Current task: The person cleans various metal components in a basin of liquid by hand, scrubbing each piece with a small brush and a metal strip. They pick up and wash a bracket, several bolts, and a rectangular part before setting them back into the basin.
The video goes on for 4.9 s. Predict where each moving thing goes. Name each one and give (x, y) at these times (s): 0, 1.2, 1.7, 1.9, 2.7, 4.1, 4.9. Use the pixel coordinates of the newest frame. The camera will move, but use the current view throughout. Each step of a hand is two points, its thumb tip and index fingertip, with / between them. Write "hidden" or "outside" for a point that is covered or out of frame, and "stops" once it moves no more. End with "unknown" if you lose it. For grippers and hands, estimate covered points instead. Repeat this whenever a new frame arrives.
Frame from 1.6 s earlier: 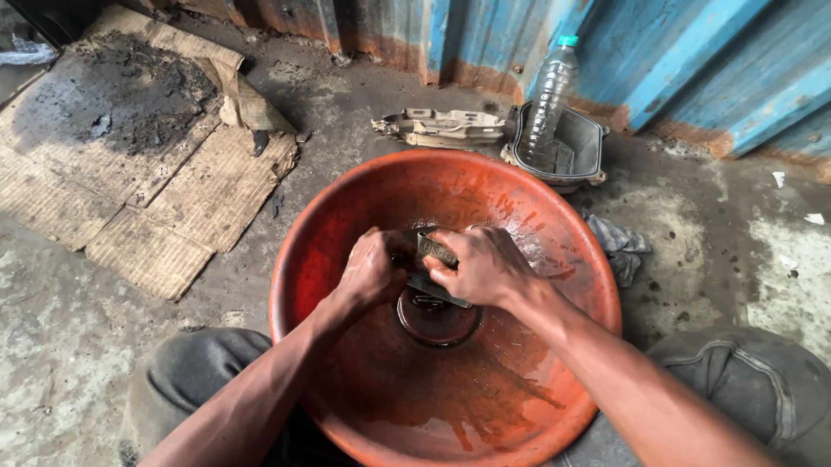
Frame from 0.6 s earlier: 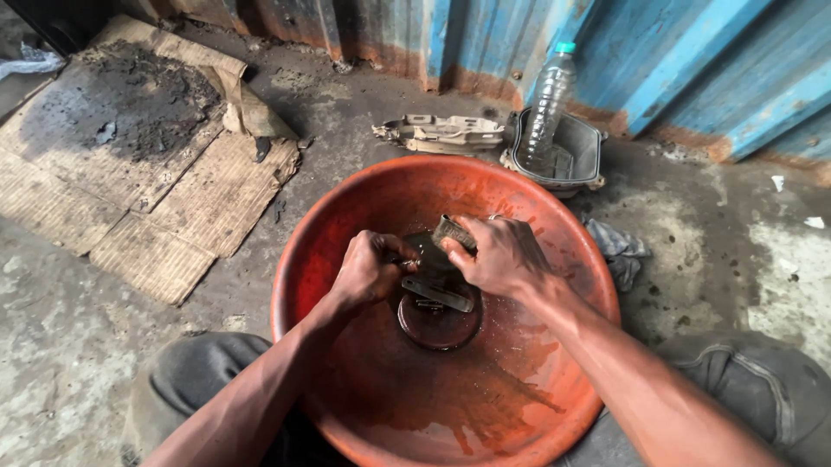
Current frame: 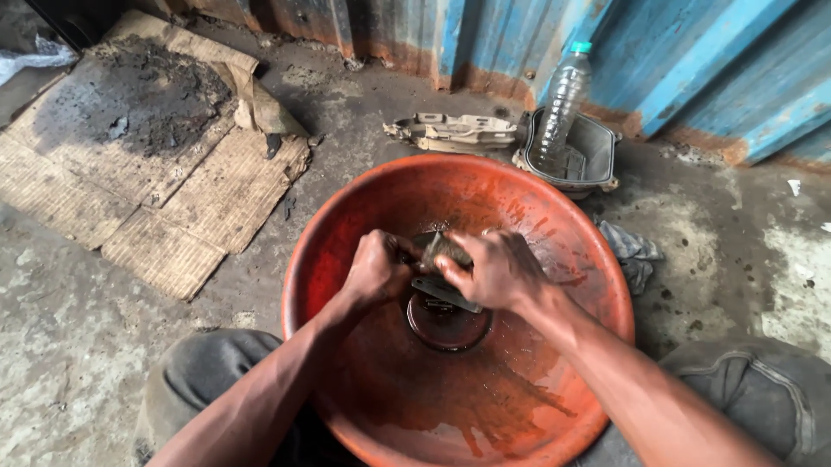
small wire scrub brush: (445, 250) (455, 278) (455, 278) (455, 278) hidden hidden hidden
flat metal strip with a hole: (448, 294) (477, 217) (460, 223) (459, 225) stops
left hand: (418, 266)/(422, 258) (432, 265)/(430, 259) (438, 266)/(434, 262) (434, 266)/(431, 263) (430, 271)/(421, 268) (441, 281)/(431, 270) (436, 281)/(432, 271)
right hand: (447, 263)/(453, 238) (460, 229)/(461, 220) (442, 230)/(450, 218) (440, 233)/(446, 224) (437, 237)/(444, 228) (436, 242)/(439, 230) (433, 245)/(435, 231)

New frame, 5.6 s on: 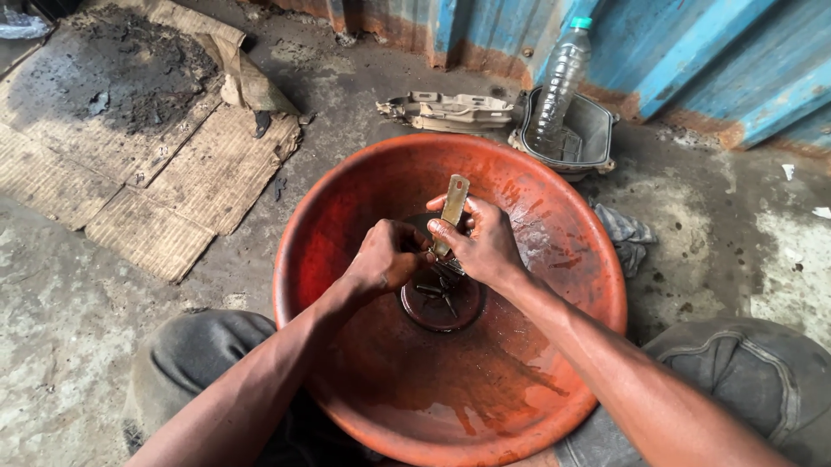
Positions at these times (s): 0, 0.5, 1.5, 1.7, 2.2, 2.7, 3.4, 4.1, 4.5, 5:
small wire scrub brush: hidden hidden hidden (448, 256) (457, 251) (433, 228) (442, 223) (444, 244) (455, 244) (448, 237)
flat metal strip with a hole: (452, 210) (446, 210) (435, 282) (427, 290) stops
small oily bolt: (431, 254) (429, 252) (412, 238) (412, 242) (414, 244) (414, 250) (416, 254) (422, 267) (425, 266) (420, 261)
left hand: (427, 258)/(422, 256) (430, 255)/(427, 258) (406, 245)/(411, 233) (412, 248)/(411, 238) (415, 250)/(411, 241) (414, 255)/(414, 243) (419, 256)/(418, 248) (417, 266)/(426, 259) (414, 267)/(425, 265) (418, 265)/(424, 269)
right hand: (431, 227)/(433, 211) (429, 226)/(430, 210) (439, 256)/(443, 264) (465, 264)/(449, 230) (467, 261)/(454, 248) (436, 243)/(431, 223) (460, 222)/(438, 214) (461, 240)/(449, 225) (464, 241)/(456, 233) (463, 236)/(453, 219)

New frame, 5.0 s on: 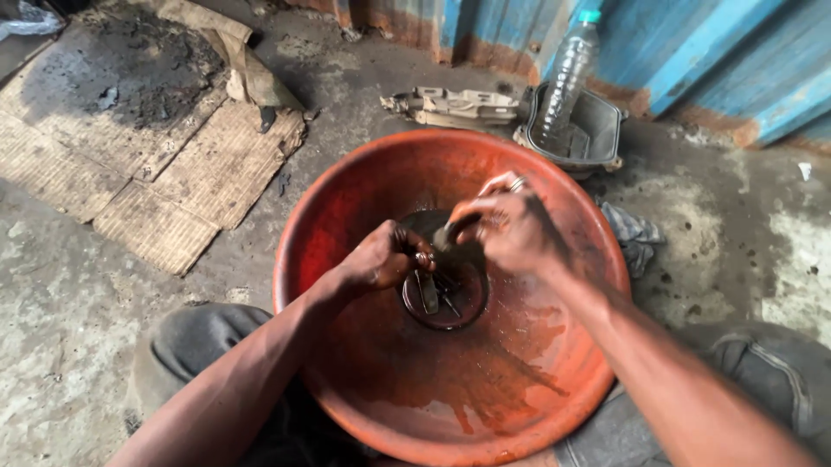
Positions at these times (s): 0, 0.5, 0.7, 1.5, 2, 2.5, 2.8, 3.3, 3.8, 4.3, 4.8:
small wire scrub brush: (451, 235) (443, 251) (441, 244) (446, 241) (458, 228) (469, 224) (456, 236) (456, 239) (452, 224) (428, 233) (451, 227)
small oily bolt: (423, 258) (421, 259) (422, 260) (422, 261) (422, 261) (402, 243) (401, 243) (401, 243) hidden hidden hidden
small oily bolt: hidden hidden hidden hidden hidden hidden hidden (433, 263) (419, 237) (416, 252) (416, 246)
left hand: (421, 262)/(427, 266) (423, 266)/(430, 276) (422, 269)/(435, 275) (428, 268)/(437, 278) (428, 264)/(430, 279) (420, 221)/(424, 238) (431, 298)/(422, 287) (429, 281)/(424, 278) (429, 246)/(423, 247) (415, 261)/(430, 261) (409, 257)/(418, 260)
right hand: (466, 233)/(456, 216) (471, 239)/(443, 236) (462, 229)/(440, 226) (469, 221)/(445, 228) (474, 222)/(453, 223) (485, 234)/(467, 209) (472, 240)/(455, 213) (476, 253)/(468, 229) (447, 226)/(456, 224) (428, 241)/(440, 227) (462, 229)/(452, 222)

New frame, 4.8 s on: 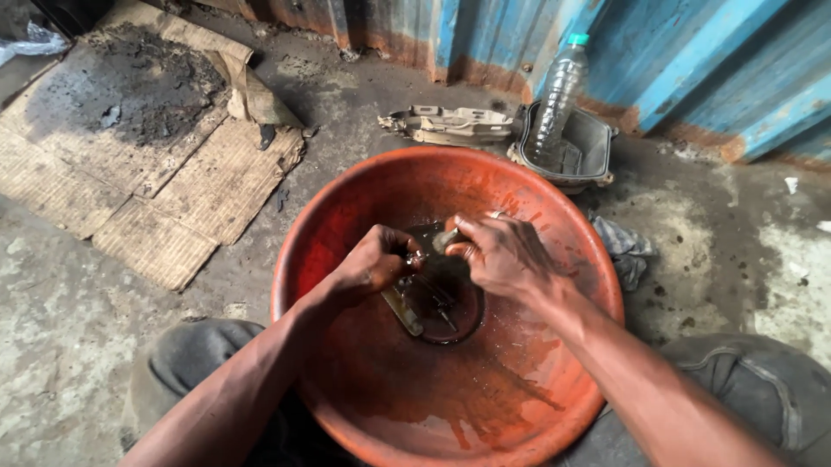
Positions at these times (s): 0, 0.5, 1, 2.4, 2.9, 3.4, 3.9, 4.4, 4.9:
small wire scrub brush: (448, 240) (429, 258) (436, 254) (434, 262) (457, 238) hidden hidden hidden hidden
bunch of long dark bolts: hidden hidden hidden hidden (437, 288) (437, 288) (450, 271) (426, 251) (431, 242)
left hand: (407, 269)/(416, 272) (405, 268)/(424, 267) (408, 264)/(421, 264) (408, 276)/(429, 255) (409, 271)/(419, 270) (420, 270)/(423, 264) (417, 270)/(415, 262) (417, 268)/(417, 263) (421, 261)/(425, 258)
right hand: (459, 241)/(449, 235) (439, 258)/(431, 239) (451, 257)/(444, 243) (466, 262)/(432, 246) (476, 239)/(451, 225) (461, 257)/(462, 229) (452, 272)/(449, 263) (428, 251)/(427, 252) (432, 241)/(430, 239)

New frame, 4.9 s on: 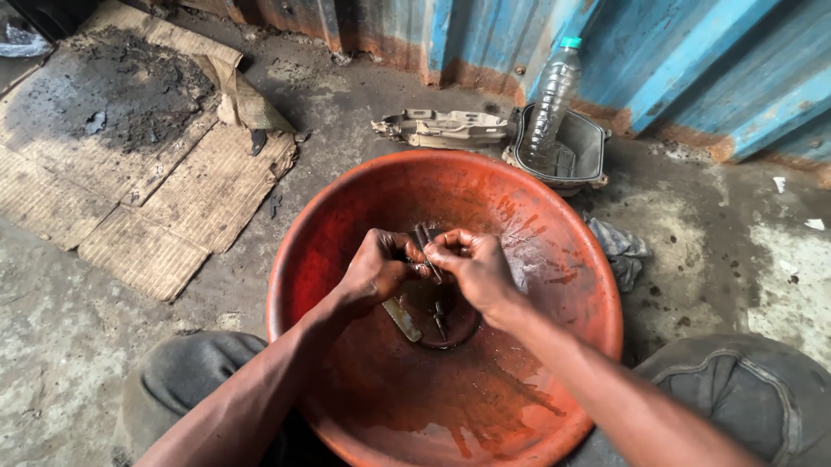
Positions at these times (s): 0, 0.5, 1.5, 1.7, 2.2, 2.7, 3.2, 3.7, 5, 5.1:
bunch of long dark bolts: (428, 252) (445, 225) hidden hidden hidden hidden hidden hidden hidden hidden
left hand: (419, 270)/(423, 267) (426, 270)/(421, 265) (422, 275)/(420, 277) (421, 276)/(419, 278) (421, 277)/(418, 278) (412, 277)/(423, 277) (406, 280)/(424, 275) (406, 281)/(423, 284) (420, 274)/(421, 291) (423, 277)/(422, 288)
right hand: (429, 249)/(428, 248) (445, 231)/(448, 231) (458, 260)/(428, 274) (460, 259)/(428, 270) (460, 253)/(433, 264) (458, 262)/(429, 276) (454, 272)/(424, 280) (454, 258)/(425, 272) (478, 241)/(444, 247) (484, 256)/(461, 250)

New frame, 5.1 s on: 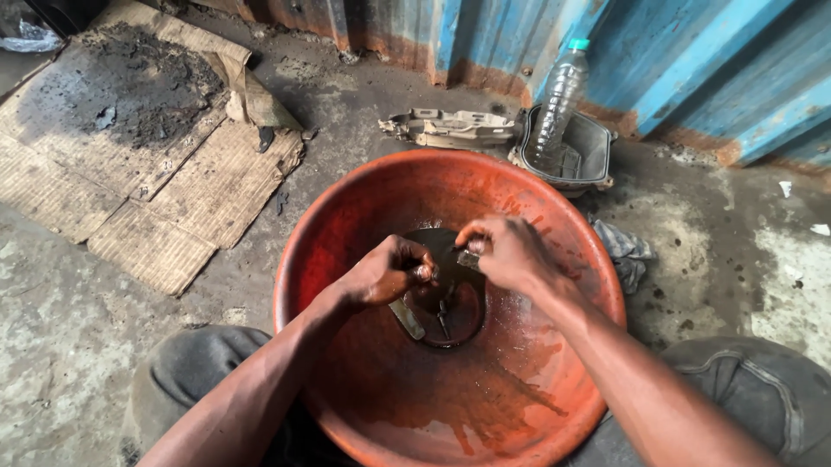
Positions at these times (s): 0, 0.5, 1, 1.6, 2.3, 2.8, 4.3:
small wire scrub brush: (469, 259) (471, 252) (455, 240) (429, 260) (463, 232) (469, 248) (464, 253)
small oily bolt: (426, 271) (423, 264) (420, 258) (420, 260) (420, 263) (406, 238) (417, 269)
left hand: (429, 273)/(427, 283) (431, 261)/(427, 281) (415, 256)/(419, 264) (426, 264)/(430, 271) (428, 264)/(424, 280) (411, 229)/(428, 224) (403, 279)/(425, 270)
right hand: (488, 254)/(466, 248) (482, 247)/(473, 218) (473, 244)/(456, 236) (470, 259)/(435, 243) (492, 237)/(470, 209) (486, 254)/(474, 229) (481, 253)/(464, 243)

